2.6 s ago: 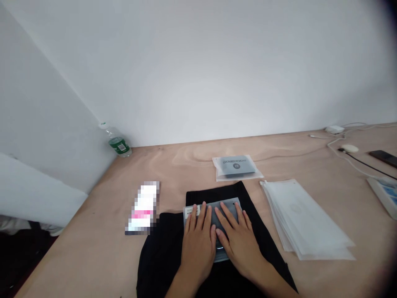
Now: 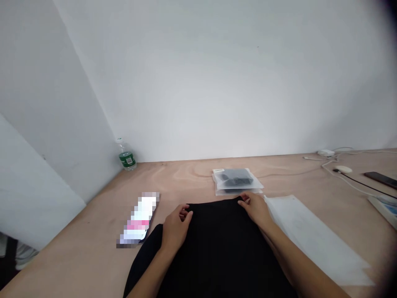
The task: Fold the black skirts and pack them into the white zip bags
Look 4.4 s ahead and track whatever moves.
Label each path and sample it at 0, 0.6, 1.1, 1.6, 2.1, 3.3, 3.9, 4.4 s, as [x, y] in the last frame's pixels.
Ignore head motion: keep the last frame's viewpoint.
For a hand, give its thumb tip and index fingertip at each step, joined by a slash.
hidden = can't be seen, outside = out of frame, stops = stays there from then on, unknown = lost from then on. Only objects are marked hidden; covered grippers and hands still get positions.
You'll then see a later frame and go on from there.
black skirt: [223, 252] [221, 263] [223, 275] [215, 285] [214, 282] [213, 288] [204, 282] [222, 277]
left hand: [191, 210]/[190, 207] [191, 214]/[191, 219] [190, 244]/[190, 247] outside unknown
right hand: [241, 201]/[240, 198] [252, 211]/[249, 206] [260, 226]/[247, 224] outside [280, 271]/[278, 274] [267, 244]/[262, 233] outside/[193, 269] [225, 281]/[220, 243]

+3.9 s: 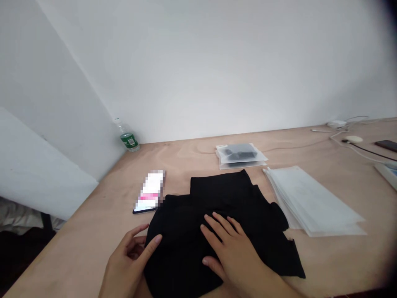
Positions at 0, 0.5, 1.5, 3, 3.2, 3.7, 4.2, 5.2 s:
white zip bag: [312, 199] [312, 199] [312, 199] [230, 186] [217, 200] [208, 193] [204, 190] [209, 182]
black skirt: [211, 236] [228, 229] [224, 222] [230, 228] [230, 228] [225, 226] [225, 230] [247, 234]
left hand: [159, 236]/[148, 226] [209, 219]/[210, 215] [189, 215]/[172, 205] [219, 238]/[227, 224] [205, 231]/[210, 218] [191, 227]/[198, 208] [189, 223]/[194, 201] [201, 214]/[208, 192]
right hand: [204, 260]/[200, 228] [229, 235]/[224, 205] [253, 231]/[243, 217] [257, 228]/[239, 207] [248, 230]/[228, 213] [238, 200]/[243, 203] [238, 205]/[241, 202] [249, 214]/[242, 211]

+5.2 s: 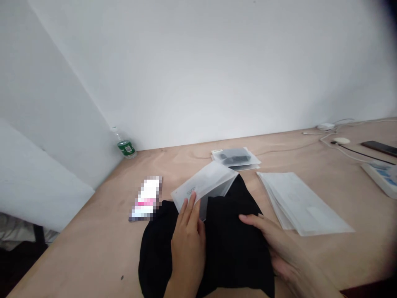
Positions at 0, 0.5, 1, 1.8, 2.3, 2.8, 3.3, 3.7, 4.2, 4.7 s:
white zip bag: [203, 187] [206, 197] [215, 209] [213, 222] [213, 221] [216, 223] [214, 223] [215, 222] [211, 220] [234, 141]
black skirt: [233, 233] [230, 219] [218, 215] hidden hidden hidden hidden hidden hidden hidden
left hand: [196, 218]/[202, 197] [206, 244]/[220, 203] [208, 245]/[227, 222] [178, 248]/[175, 237] [177, 243]/[170, 233] [165, 244]/[158, 236] [216, 226]/[211, 204] [216, 228]/[210, 206] [184, 208]/[184, 197] [184, 210]/[185, 201]
right hand: [241, 216]/[234, 214] [232, 211]/[232, 202] [224, 203]/[217, 200] [200, 240]/[197, 208] [187, 257]/[183, 261] [263, 235]/[258, 236] [217, 222]/[211, 200] unknown

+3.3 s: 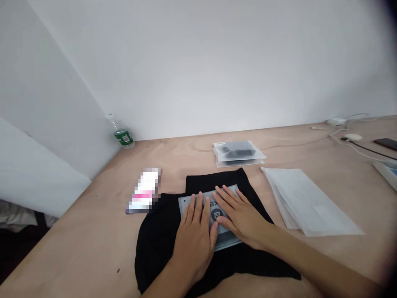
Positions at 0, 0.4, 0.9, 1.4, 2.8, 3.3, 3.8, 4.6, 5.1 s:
white zip bag: [215, 219] [215, 218] [212, 217] [239, 133] [240, 145] stops
black skirt: [218, 255] [218, 255] [218, 255] [218, 255] [220, 234] [214, 234] [216, 230] [207, 233] [210, 230]
left hand: [216, 222]/[211, 199] [216, 224]/[211, 201] [183, 203]/[184, 191] [183, 206]/[184, 196] [187, 210]/[193, 210] unknown

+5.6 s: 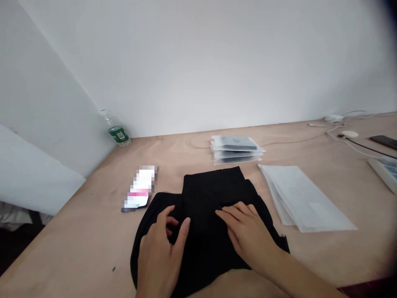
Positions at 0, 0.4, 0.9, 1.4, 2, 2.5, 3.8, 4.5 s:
white zip bag: [306, 197] [306, 197] [306, 197] [306, 197] [302, 193] [205, 195] [197, 191] [222, 208]
black skirt: [211, 219] [211, 214] [225, 211] [223, 208] [223, 209] [219, 227] [230, 216] [224, 209]
left hand: [187, 219]/[175, 208] [186, 213]/[164, 199] [217, 226]/[222, 213] [212, 231]/[226, 220] [217, 232]/[225, 216] [187, 224]/[189, 208] [197, 230]/[210, 199] [215, 245]/[237, 220]
right hand: [232, 224]/[216, 214] [232, 230]/[216, 219] [243, 213]/[240, 197] [246, 223]/[244, 205] [274, 201]/[277, 188] [242, 218]/[229, 201] [238, 200]/[235, 193] [214, 209]/[203, 205]

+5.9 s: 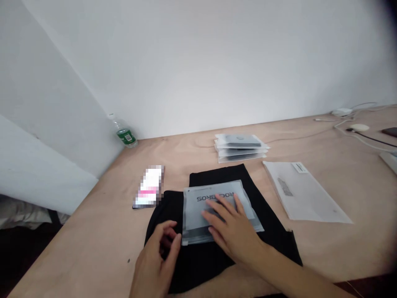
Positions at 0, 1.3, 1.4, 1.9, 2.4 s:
left hand: [181, 236]/[178, 226] [196, 218]/[192, 196] [210, 216]/[210, 192] [213, 217]/[213, 196] [186, 210]/[182, 190]
right hand: [209, 230]/[201, 215] [239, 225]/[235, 196] [224, 218]/[221, 193] [216, 219]/[214, 197] [237, 222]/[222, 217]

